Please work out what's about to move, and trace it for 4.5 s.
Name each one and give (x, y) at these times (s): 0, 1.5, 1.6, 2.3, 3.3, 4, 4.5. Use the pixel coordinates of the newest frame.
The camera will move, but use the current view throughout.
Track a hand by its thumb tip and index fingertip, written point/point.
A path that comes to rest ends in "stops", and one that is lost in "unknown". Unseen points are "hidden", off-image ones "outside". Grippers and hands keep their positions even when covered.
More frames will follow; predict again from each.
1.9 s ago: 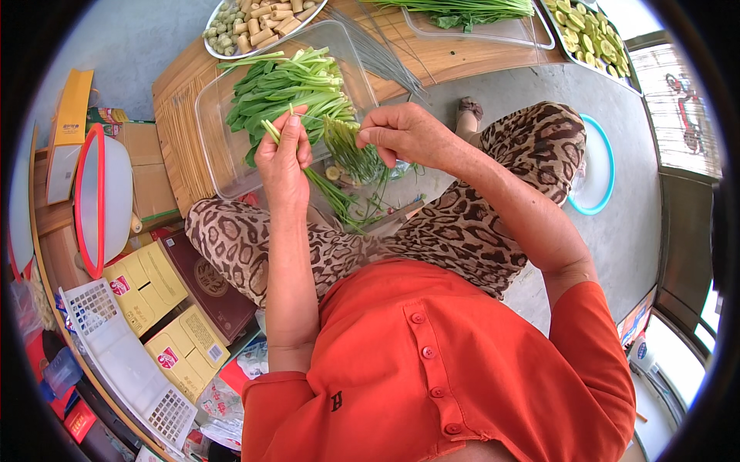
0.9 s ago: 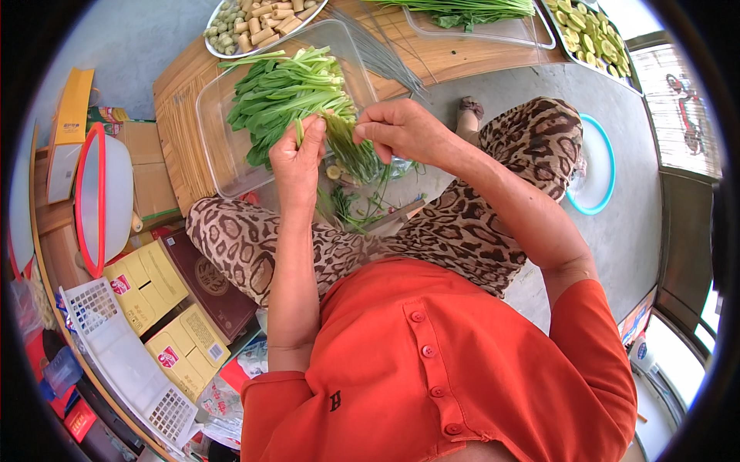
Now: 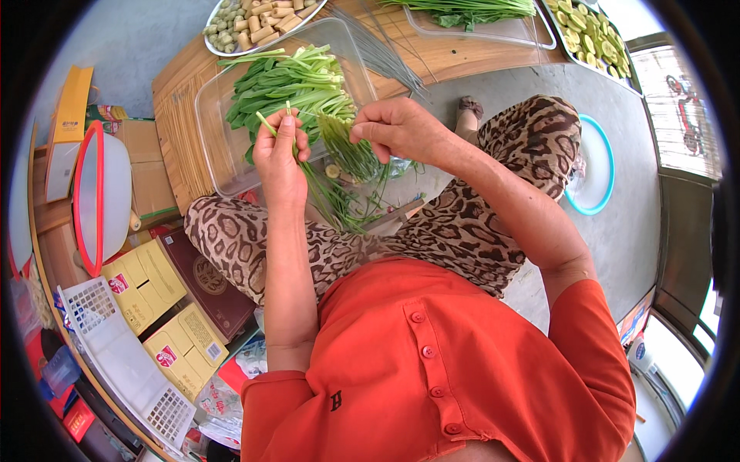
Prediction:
few loose chive stalks: (311, 176) (313, 172) (312, 172) (296, 158) (295, 160) hidden hidden
left hand: (286, 117)/(294, 114) (301, 119)/(307, 110) (296, 118)/(302, 109) (285, 116)/(294, 109) (288, 117)/(294, 109) (307, 122)/(309, 115) (337, 122)/(342, 107)

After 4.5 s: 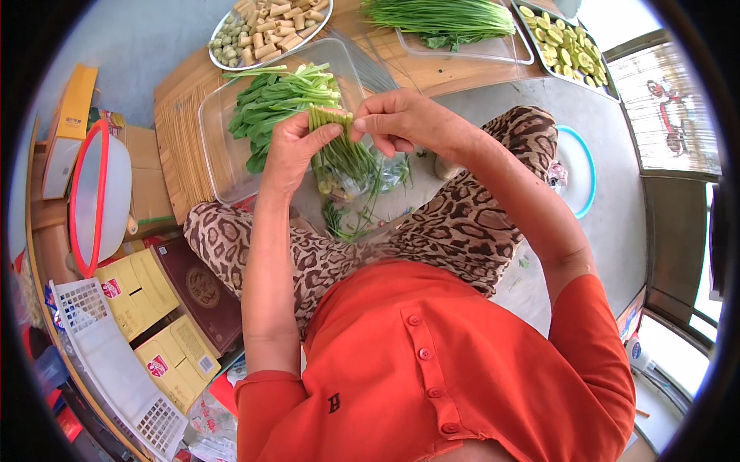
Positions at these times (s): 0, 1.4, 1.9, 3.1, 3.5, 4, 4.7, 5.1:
bunch of green chives: (339, 152) (319, 152) (316, 149) (324, 149) (317, 150) (311, 146) (350, 51) outside
thin metal skewer: (346, 117) (298, 125) (291, 123) (296, 122) (295, 124) (316, 120) (447, 9) outside
left hand: (337, 129)/(341, 116) (281, 129)/(295, 118) (259, 128)/(281, 109) (287, 127)/(293, 119) (281, 126)/(286, 117) (305, 144)/(311, 131) (331, 122)/(334, 112) outside
right hand: (360, 126)/(358, 141) (325, 126)/(325, 135) (321, 125)/(320, 135) (320, 131)/(329, 120) (323, 126)/(327, 118) (366, 120)/(365, 117) (466, 49)/(460, 52) (517, 20)/(513, 20)

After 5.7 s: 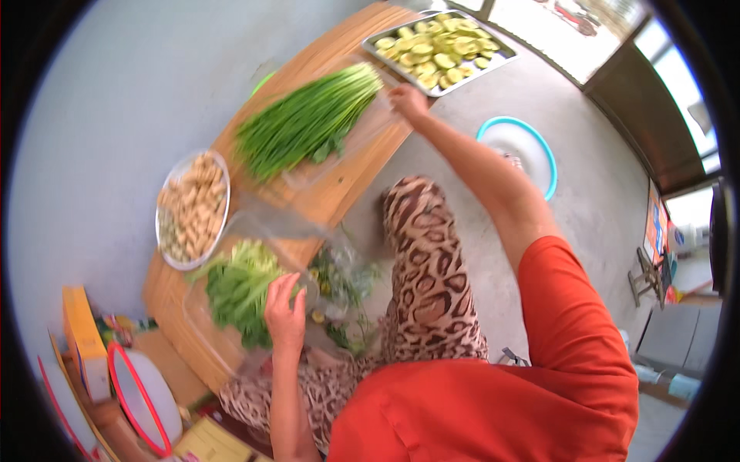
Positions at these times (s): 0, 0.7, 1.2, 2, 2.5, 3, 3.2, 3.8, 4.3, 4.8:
thin metal skewer: (385, 85) (379, 116) stops
left hand: (301, 289)/(298, 273) (354, 340)/(355, 333) (364, 345)/(364, 336) outside outside outside (293, 420)/(287, 422) (296, 392)/(289, 390) (294, 383)/(283, 379) (291, 383)/(279, 376)
right hand: (397, 96)/(394, 92) (296, 194)/(300, 197) (328, 217)/(335, 219) (310, 224)/(317, 223) (321, 221)/(327, 220) (331, 224)/(335, 219) (328, 228)/(331, 223) (316, 236)/(318, 233) (315, 241)/(317, 237) (314, 244)/(317, 241)

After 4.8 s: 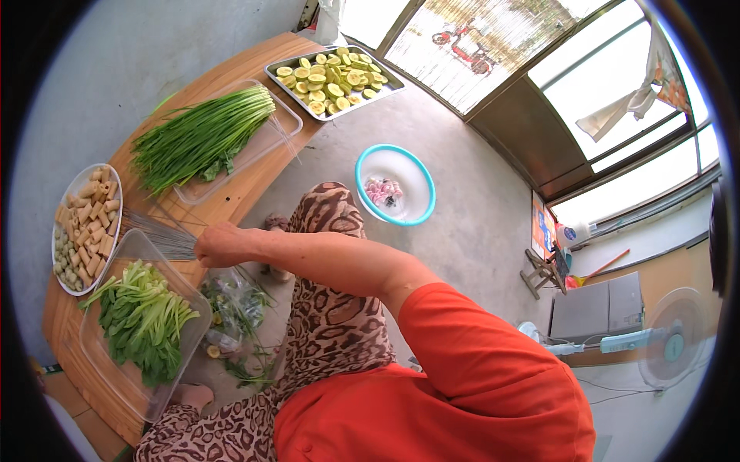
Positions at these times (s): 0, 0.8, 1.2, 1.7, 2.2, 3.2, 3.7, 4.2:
left hand: (220, 412)/(205, 404) (223, 440)/(203, 432) outside outside outside unknown

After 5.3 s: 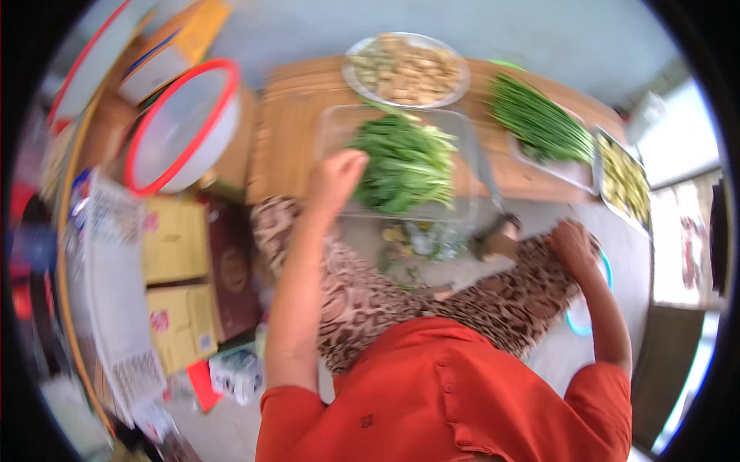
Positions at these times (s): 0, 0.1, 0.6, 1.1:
left hand: (362, 160)/(363, 158) (364, 160)/(364, 157) (367, 164)/(366, 162) (380, 171)/(378, 168)
right hand: (550, 241)/(558, 242) (552, 246)/(560, 248) (528, 220)/(534, 220) (492, 179)/(498, 179)

